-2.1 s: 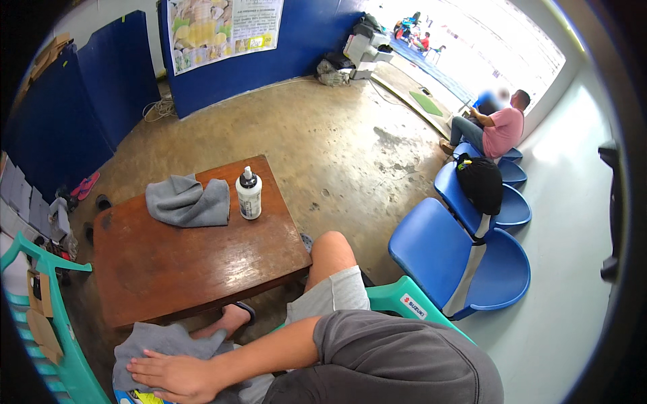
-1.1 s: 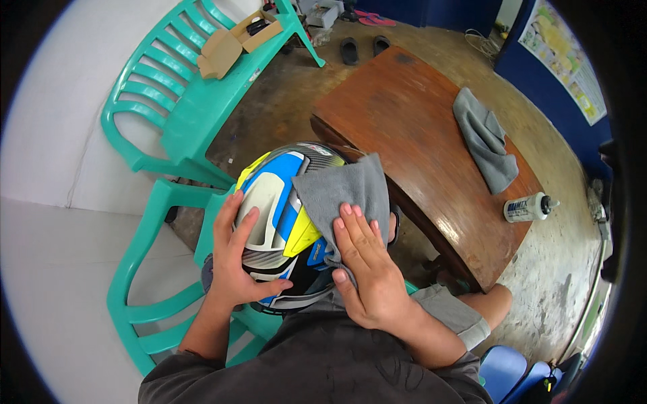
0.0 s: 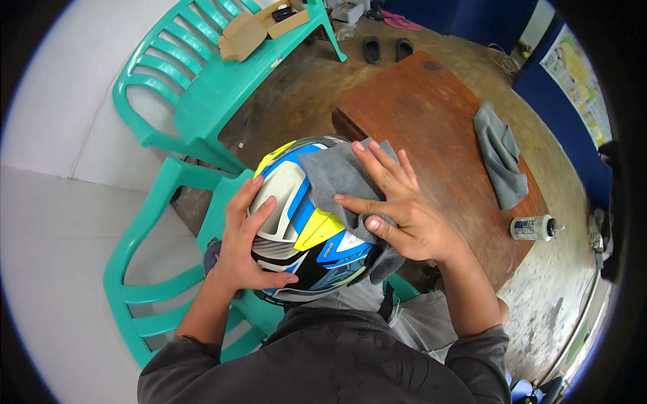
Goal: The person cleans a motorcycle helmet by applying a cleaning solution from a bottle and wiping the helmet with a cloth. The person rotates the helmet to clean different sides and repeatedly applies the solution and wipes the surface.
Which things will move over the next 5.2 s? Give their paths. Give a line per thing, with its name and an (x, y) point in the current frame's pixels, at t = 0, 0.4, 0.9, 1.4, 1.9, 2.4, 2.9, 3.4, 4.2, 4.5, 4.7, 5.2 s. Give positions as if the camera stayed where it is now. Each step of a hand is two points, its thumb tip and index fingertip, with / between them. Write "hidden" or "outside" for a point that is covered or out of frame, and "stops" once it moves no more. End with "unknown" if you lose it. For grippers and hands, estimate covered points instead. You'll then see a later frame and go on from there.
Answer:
blue, white and yellow motorcycle helmet: (311, 220) (316, 217) (311, 216) (305, 242) (309, 211) (314, 175) (316, 194) (325, 223) (324, 236) (316, 227) (301, 265) (302, 235)
gray microfiber cloth: (352, 190) (363, 190) (348, 181) (387, 193) (401, 201) (407, 209) (407, 210) (378, 185) (323, 173) (364, 170) (331, 192) (345, 188)
left hand: (301, 276)/(278, 200) (306, 279)/(281, 200) (300, 274)/(270, 196) (286, 258)/(253, 186) (289, 260)/(268, 184) (291, 263)/(276, 192) (289, 268)/(275, 199) (304, 274)/(283, 202) (322, 283)/(293, 202) (327, 284)/(258, 192) (328, 279)/(262, 194) (324, 279)/(257, 193)
right hand: (365, 226)/(343, 204) (374, 231)/(351, 209) (350, 246)/(338, 202) (319, 234)/(315, 203) (325, 223)/(322, 190) (332, 233)/(334, 188) (348, 228)/(338, 196) (362, 232)/(356, 192) (332, 209)/(312, 170) (336, 170)/(332, 144) (305, 252)/(293, 210) (330, 201)/(315, 172)

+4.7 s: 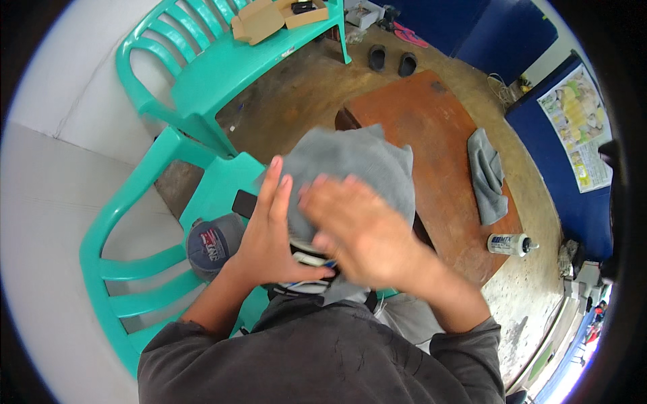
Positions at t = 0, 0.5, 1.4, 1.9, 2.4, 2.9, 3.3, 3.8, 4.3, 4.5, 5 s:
blue, white and yellow motorcycle helmet: (311, 247) (316, 219) (307, 215) (310, 203) (315, 198) (338, 191) (342, 200) (337, 196) (334, 198) stops
gray microfiber cloth: (352, 182) (359, 181) (358, 207) (363, 193) (355, 201) (351, 242) (404, 274) (449, 243) (445, 302) (432, 302) (425, 300)
left hand: (329, 265)/(288, 172) (326, 265)/(285, 171) (316, 228)/(278, 160) (311, 204)/(293, 145) (313, 193)/(297, 140) (320, 198)/(304, 143) (313, 172)/(297, 119) (302, 170)/(291, 125) (303, 165)/(296, 127) (305, 163)/(299, 127) (307, 167)/(301, 130)
right hand: (320, 235)/(312, 194) (344, 190)/(332, 162) (337, 199)/(345, 158) (341, 221)/(352, 183) (359, 170)/(363, 137) (373, 291)/(354, 273) (444, 277)/(428, 260) (494, 261)/(475, 238) (492, 299)/(476, 291) (475, 307)/(462, 305) (462, 299)/(447, 289)

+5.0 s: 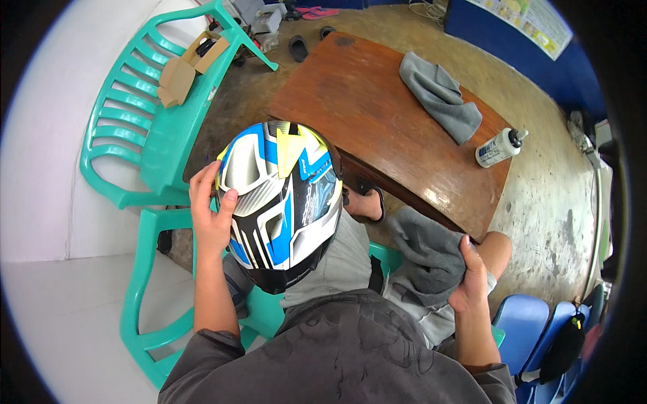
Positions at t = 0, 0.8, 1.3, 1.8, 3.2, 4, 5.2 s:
gray microfiber cloth: (427, 255) (332, 149) (327, 160) (325, 199) (348, 187) (306, 173) (386, 197)
left hand: (235, 190)/(218, 163) (255, 205)/(224, 155) (247, 207)/(220, 159) (250, 210)/(221, 158) (228, 212)/(197, 157) (221, 188)/(216, 155) (233, 173)/(232, 151)
right hand: (468, 235)/(447, 232) (315, 177)/(319, 151) (303, 204)/(309, 158) (299, 235)/(295, 192) (267, 123)/(267, 123) (340, 181)/(322, 191) (495, 120)/(511, 129)

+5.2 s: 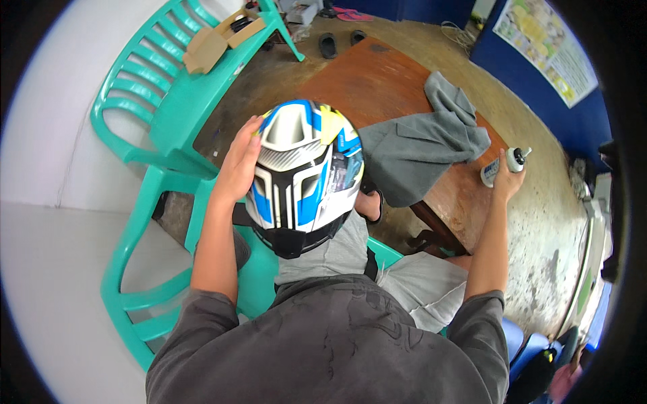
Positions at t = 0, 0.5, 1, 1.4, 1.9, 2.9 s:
white squeeze bottle with black cap: (502, 168) (410, 124) (338, 109) (334, 114) (334, 123) (415, 168)
left hand: (260, 139)/(260, 120) (278, 141)/(271, 116) (284, 137)/(278, 114) (285, 137)/(278, 113) unknown
right hand: (502, 146)/(515, 158) (387, 139)/(371, 117) (327, 166)/(319, 142) (334, 169)/(324, 150) (337, 174)/(327, 158) (387, 219)/(390, 197)

